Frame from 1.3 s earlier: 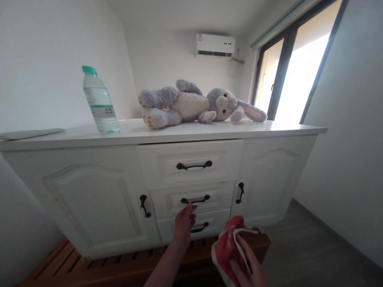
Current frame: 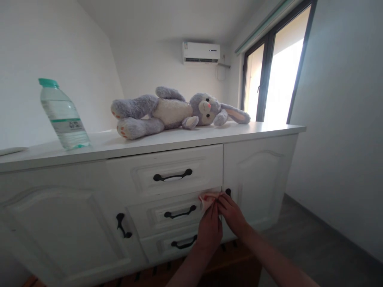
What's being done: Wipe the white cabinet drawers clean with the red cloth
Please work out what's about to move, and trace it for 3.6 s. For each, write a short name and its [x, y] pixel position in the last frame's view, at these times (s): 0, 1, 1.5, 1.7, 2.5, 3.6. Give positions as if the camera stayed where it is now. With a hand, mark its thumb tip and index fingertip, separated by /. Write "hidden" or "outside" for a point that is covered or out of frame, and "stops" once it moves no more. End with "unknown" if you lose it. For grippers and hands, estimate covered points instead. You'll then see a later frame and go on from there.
red cloth: [209, 199] [124, 207] [181, 208] [199, 204] [148, 211] [172, 207]
left hand: [216, 220]/[217, 204] [137, 232]/[131, 215] [189, 219]/[190, 204] [207, 220]/[207, 202] [153, 237]/[155, 215] [175, 224]/[179, 208]
right hand: [216, 210]/[212, 202] [138, 221]/[136, 213] [191, 209]/[187, 206] [209, 210]/[203, 205] [158, 226]/[153, 215] [180, 226]/[172, 211]

